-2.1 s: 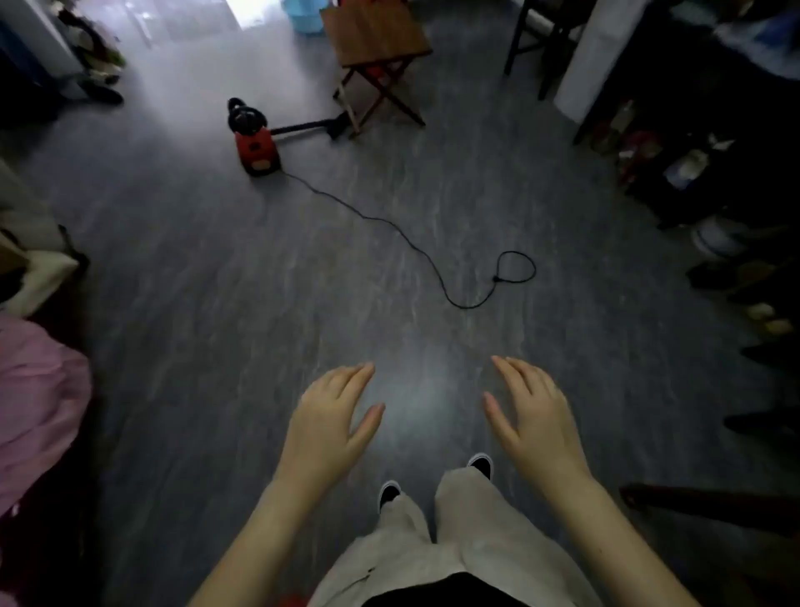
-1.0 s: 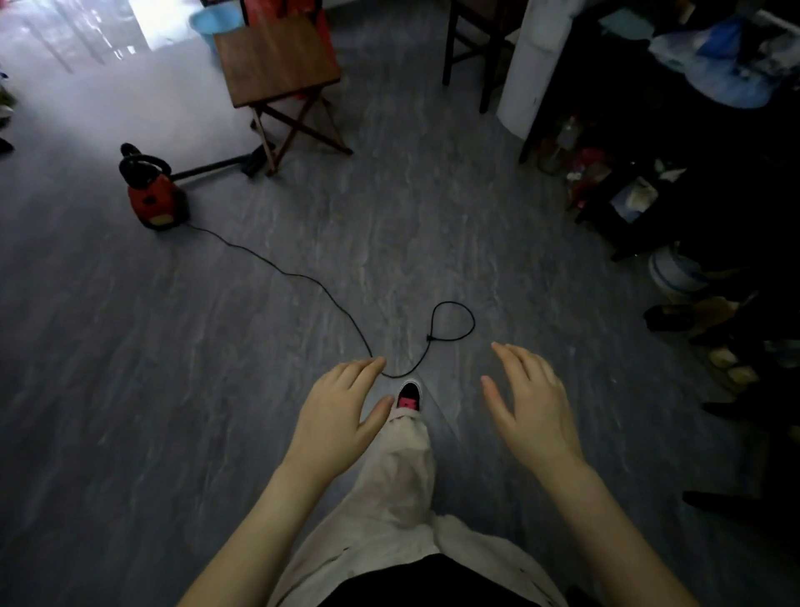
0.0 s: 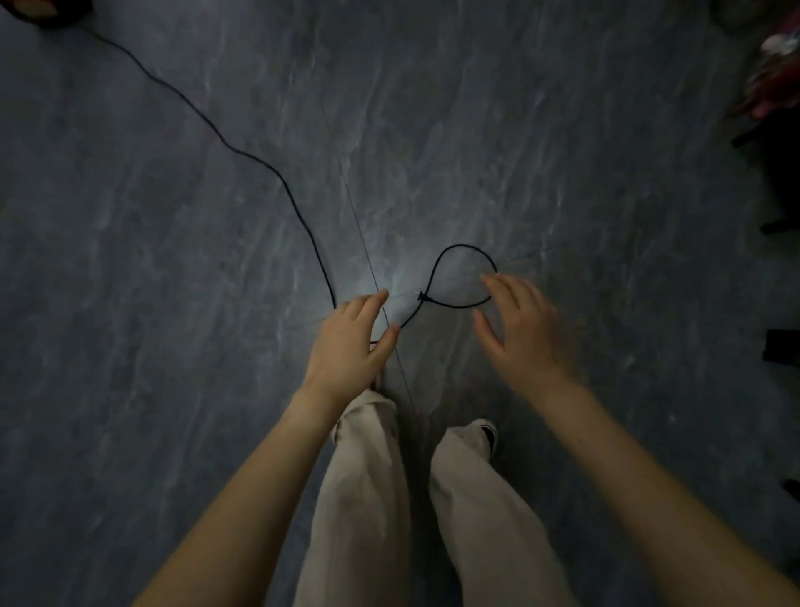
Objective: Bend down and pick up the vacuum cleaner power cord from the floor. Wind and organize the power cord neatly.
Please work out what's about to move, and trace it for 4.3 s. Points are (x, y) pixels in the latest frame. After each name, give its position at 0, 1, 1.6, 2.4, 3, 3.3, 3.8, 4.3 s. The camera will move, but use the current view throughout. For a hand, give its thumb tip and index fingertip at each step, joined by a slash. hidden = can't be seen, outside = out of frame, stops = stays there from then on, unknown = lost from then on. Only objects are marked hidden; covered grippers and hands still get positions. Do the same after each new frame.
black power cord: (319, 257) (404, 322) (396, 320) (59, 294) outside hidden outside outside
left hand: (396, 322)/(384, 289) (434, 296)/(427, 283) (420, 288)/(418, 288) outside unknown
right hand: (479, 310)/(486, 282) (443, 304)/(447, 298) (447, 293)/(451, 294) (294, 574)/(284, 570) unknown

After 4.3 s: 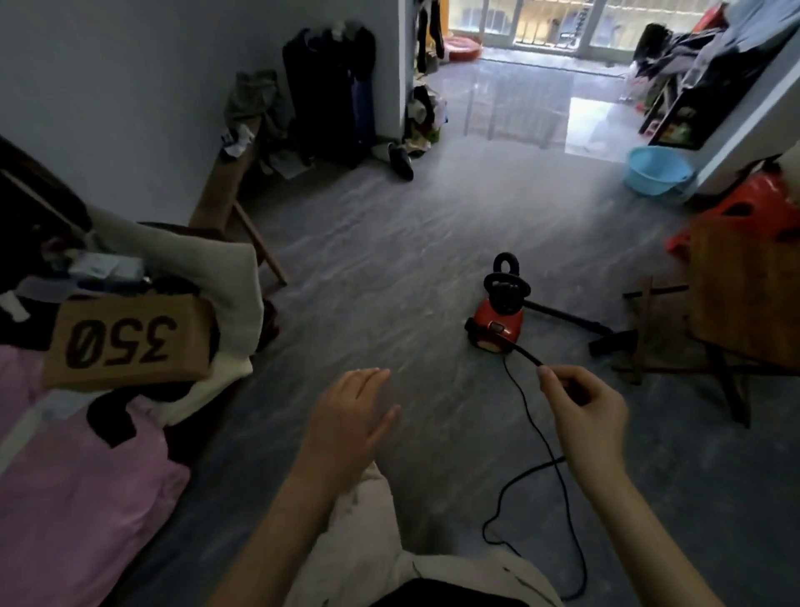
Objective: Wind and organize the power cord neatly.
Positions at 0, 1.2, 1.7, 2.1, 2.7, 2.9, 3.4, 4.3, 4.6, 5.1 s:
black power cord: (554, 462) (470, 190) (483, 274) (468, 354) (487, 356) (492, 363) (482, 375) (496, 358) (501, 368) (483, 356)
left hand: (394, 405)/(384, 377) (445, 170)/(452, 175) (466, 248)/(472, 249) (487, 323)/(496, 318) (490, 344)/(488, 345) (489, 328)/(486, 331) (487, 331)/(489, 334) (483, 319)/(488, 320) (483, 323)/(487, 323) (485, 341)/(494, 335)
right hand: (545, 369)/(536, 376) (513, 164)/(506, 169) (515, 268)/(512, 268) (501, 343)/(499, 343) (502, 353)/(501, 354) (514, 369)/(510, 368) (516, 371)/(517, 369) (495, 365)/(491, 364) (505, 387)/(502, 379) (486, 363)/(485, 356)

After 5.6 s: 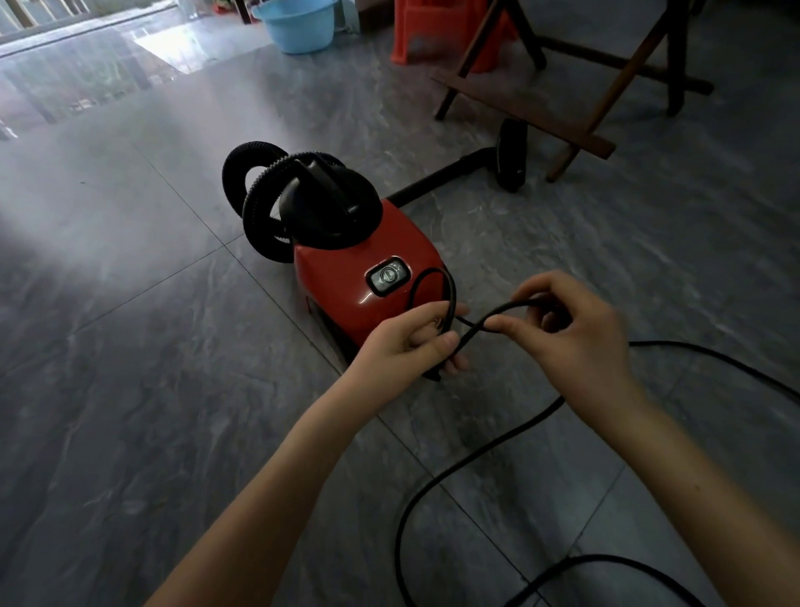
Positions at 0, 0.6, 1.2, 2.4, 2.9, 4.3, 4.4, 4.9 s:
black power cord: (550, 411) (551, 380) (551, 383) (513, 396) (556, 395) (525, 409) (522, 405) (504, 393)
left hand: (451, 336)/(464, 307) (439, 327)/(448, 303) (461, 349)/(481, 338) (426, 304)/(438, 329) (414, 296)/(425, 319) (443, 299)/(439, 328) (438, 295)/(436, 325) (411, 274)/(422, 306)
right hand: (486, 319)/(512, 304) (557, 296)/(550, 279) (544, 272)/(538, 264) (505, 354)/(497, 357) (549, 322)/(548, 345) (494, 338)/(486, 300) (493, 341)/(488, 301) (496, 356)/(487, 306)

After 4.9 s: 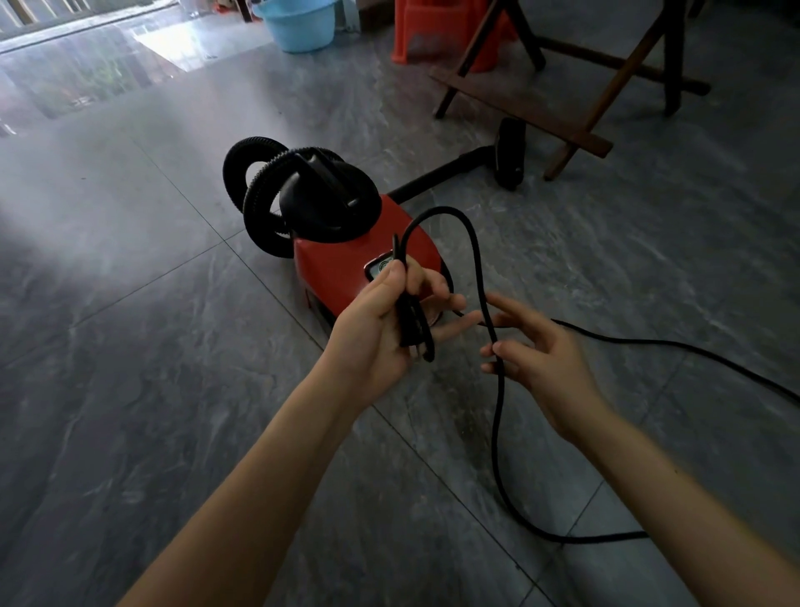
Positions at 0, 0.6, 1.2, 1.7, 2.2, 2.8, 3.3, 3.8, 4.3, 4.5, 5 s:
black power cord: (500, 382) (499, 342) (491, 327) (505, 327) (507, 308) (461, 320) (448, 348) (481, 319) (507, 324) (513, 324) (499, 296)
left hand: (409, 264)/(421, 295) (433, 277)/(456, 269) (456, 297)/(481, 275) (427, 266)/(444, 227) (414, 285)/(435, 259) (425, 291)/(441, 263) (440, 298)/(464, 272) (467, 308)/(491, 320) (459, 307)/(494, 323) (470, 305)/(501, 340) (486, 314)/(483, 341)
right hand: (492, 347)/(484, 298) (493, 350)/(490, 298) (494, 353)/(490, 308) (493, 351)/(480, 328) (519, 323)/(505, 297) (492, 331)/(478, 311) (470, 351)/(472, 329) (487, 316)/(529, 294) (555, 292)/(555, 297) (530, 314)/(532, 317) (505, 292)/(507, 262)

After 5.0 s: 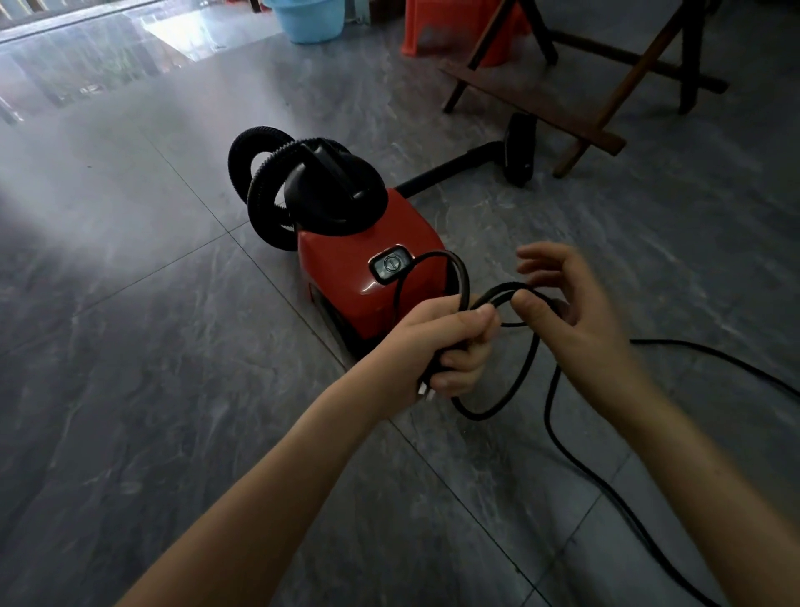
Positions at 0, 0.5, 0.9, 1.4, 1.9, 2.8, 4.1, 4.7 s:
black power cord: (506, 294) (504, 305) (482, 294) (481, 306) (491, 289) (511, 367) (493, 245) (435, 224)
left hand: (493, 312)/(489, 341) (508, 340)/(476, 358) (460, 313)/(457, 319) (465, 329)/(469, 327) (480, 296)/(473, 322) (495, 295)/(481, 335) (504, 268)/(498, 293) (435, 235)/(447, 265)
right hand: (513, 290)/(515, 259) (501, 301)/(478, 274) (501, 291)/(499, 312) (514, 295)/(497, 318) (520, 298)/(511, 322) (523, 279)/(488, 316) (508, 337)/(495, 347) (548, 336)/(533, 317)

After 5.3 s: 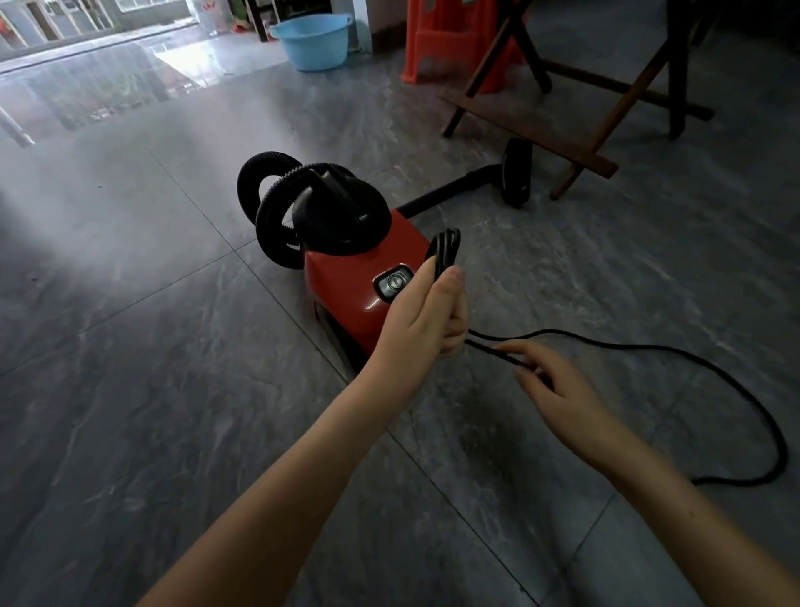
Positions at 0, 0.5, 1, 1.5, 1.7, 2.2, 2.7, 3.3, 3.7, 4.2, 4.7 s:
black power cord: (446, 253) (452, 268) (438, 279) (495, 297) (496, 292) (446, 273) (458, 273) (438, 282) (453, 289) (419, 272) (428, 272)
left hand: (455, 269)/(459, 294) (466, 280)/(482, 282) (450, 290)/(460, 294) (502, 309)/(507, 331) (499, 307)/(507, 319) (455, 290)/(461, 304) (474, 291)/(489, 288) (456, 291)/(440, 280) (461, 307)/(482, 262) (427, 285)/(441, 248) (433, 289)/(443, 246)
right hand: (513, 367)/(491, 350) (482, 360)/(511, 359) (544, 336)/(553, 339) (528, 280)/(524, 286) (540, 280)/(524, 307) (583, 326)/(564, 347) (518, 337)/(502, 327) (529, 342)/(509, 325) (522, 352)/(501, 337) (560, 348)/(536, 337) (548, 346)/(532, 326)

